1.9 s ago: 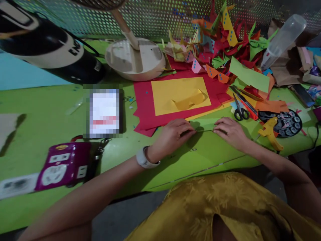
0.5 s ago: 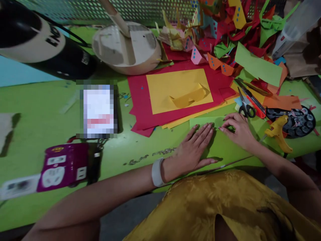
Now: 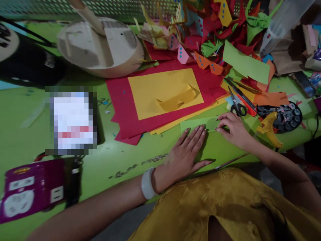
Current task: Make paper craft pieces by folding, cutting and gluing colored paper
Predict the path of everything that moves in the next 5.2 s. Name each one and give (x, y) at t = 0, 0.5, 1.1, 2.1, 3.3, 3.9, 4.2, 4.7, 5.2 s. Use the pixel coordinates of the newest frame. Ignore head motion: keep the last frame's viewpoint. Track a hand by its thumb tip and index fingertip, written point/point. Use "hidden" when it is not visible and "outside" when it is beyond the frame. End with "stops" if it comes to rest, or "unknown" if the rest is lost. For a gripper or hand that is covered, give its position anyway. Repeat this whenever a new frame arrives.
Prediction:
light green paper strip: (203, 124) (206, 124) (206, 124) (207, 124) (208, 136) (202, 143) (201, 144) (200, 144) (199, 145)
left hand: (212, 164)/(208, 131) (211, 163)/(208, 132) (211, 164)/(209, 132) (210, 161)/(209, 131) (204, 140)/(214, 121) (206, 135)/(219, 122) (206, 133)/(218, 123) (206, 133)/(217, 123) (206, 131)/(212, 128)
right hand: (217, 128)/(218, 130) (223, 125)/(223, 125) (208, 149)/(204, 129) (213, 148)/(209, 129) (217, 138)/(210, 127) (216, 143)/(208, 129) (215, 147)/(206, 130) (215, 150)/(207, 132) (214, 157)/(206, 139)

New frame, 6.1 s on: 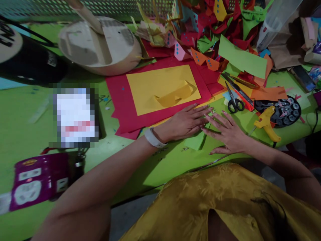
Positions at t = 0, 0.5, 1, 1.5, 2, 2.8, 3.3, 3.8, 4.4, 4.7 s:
light green paper strip: (197, 140) (196, 140) (195, 141) (195, 142) (195, 139) (210, 118) (206, 119) stops
left hand: (202, 127)/(211, 122) (202, 126)/(213, 118) (202, 126)/(213, 117) (203, 128)/(214, 117) (203, 130)/(215, 118) (205, 137)/(210, 128) (206, 148)/(212, 136) (206, 149)/(213, 137) (198, 147)/(209, 139) (196, 145)/(209, 137)
right hand: (210, 153)/(200, 130) (210, 158)/(200, 135) (210, 161)/(198, 137) (212, 167)/(197, 142) (210, 170)/(195, 148) (218, 118)/(221, 121) (211, 119)/(220, 123) (216, 111)/(222, 116) (220, 111)/(223, 112) (218, 113)/(222, 114)

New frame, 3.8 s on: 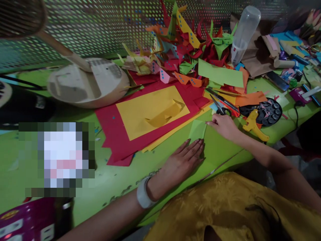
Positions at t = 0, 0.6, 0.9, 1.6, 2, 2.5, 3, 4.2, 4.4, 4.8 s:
light green paper strip: (198, 132) (199, 133) (199, 132) (191, 116) (183, 128) (182, 128) (181, 129) (177, 129) (178, 129) (197, 125)
left hand: (202, 160)/(207, 147) (194, 160)/(204, 150) (191, 159)/(203, 148) (197, 157)/(202, 151) (184, 137)/(187, 138) (183, 137)/(186, 137) (186, 138)/(187, 139) (185, 139)/(186, 142) (185, 140)/(186, 143) (180, 140)/(178, 143)
right hand: (206, 121)/(212, 125) (210, 121)/(212, 121) (208, 123)/(212, 124) (209, 117)/(216, 117) (209, 120)/(215, 120) (187, 139)/(192, 135) (194, 135)/(201, 133) (188, 136)/(195, 138) (189, 138)/(196, 138) (207, 132)/(212, 133)

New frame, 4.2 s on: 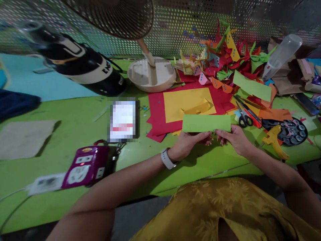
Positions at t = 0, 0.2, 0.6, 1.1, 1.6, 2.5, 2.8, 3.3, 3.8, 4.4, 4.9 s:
light green paper strip: (207, 123) (208, 124) (224, 125) (224, 126) (217, 125) (219, 129) (212, 140) (205, 127) (200, 124) (195, 119) (189, 117)
black-handled scissors: (243, 116) (243, 116) (243, 116) (243, 116) (243, 116) (243, 116) (243, 116) (242, 118) (243, 120) (230, 134) (226, 139)
left hand: (212, 133)/(210, 136) (213, 134)/(210, 137) (208, 132)/(204, 135) (213, 135)/(211, 136) (215, 137)/(211, 139) (207, 135)/(208, 134) (217, 146)/(214, 141) (212, 134)/(208, 133) (209, 133)/(204, 132) (204, 123)/(201, 125) (199, 120)/(196, 120)
right hand: (214, 132)/(218, 136) (215, 134)/(218, 136) (231, 133)/(233, 136) (233, 134)/(235, 137) (224, 132)/(228, 134) (225, 132)/(226, 134) (219, 131)/(221, 134) (242, 127)/(244, 124) (242, 129)/(245, 128) (235, 147)/(230, 143) (240, 143)/(230, 152)

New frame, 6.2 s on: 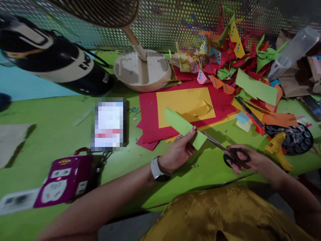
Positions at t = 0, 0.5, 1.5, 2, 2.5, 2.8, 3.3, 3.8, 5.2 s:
black-handled scissors: (227, 151) (228, 152) (228, 151) (228, 149) (223, 150) (226, 148) (224, 148) stops
left hand: (198, 129)/(193, 129) (196, 128)/(191, 129) (198, 129)/(194, 129) (198, 130)/(196, 130) (198, 127)/(194, 128) (201, 131)/(196, 130) (202, 133)/(198, 134) (202, 133)/(199, 134) (194, 126)/(194, 126)
right hand: (238, 156)/(229, 162) (238, 154)/(229, 159) (237, 155)/(229, 158) (236, 154)/(230, 158) (227, 160)/(232, 154) (229, 155)/(235, 149) (226, 153)/(232, 150) (225, 153)/(231, 153) (228, 153)/(233, 151)

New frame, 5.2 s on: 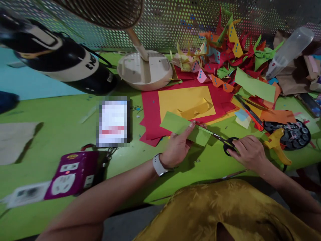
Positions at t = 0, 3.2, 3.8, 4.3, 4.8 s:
black-handled scissors: (224, 141) (222, 141) (223, 141) (224, 142) (231, 157)
left hand: (195, 122)/(195, 122) (195, 133)/(194, 126) (196, 124)/(195, 126) (195, 123)/(194, 124) (200, 124)/(198, 125)
right hand: (228, 147)/(232, 146) (225, 146)/(231, 147) (226, 146)/(232, 144) (230, 147)/(233, 145) (233, 168)/(236, 161)

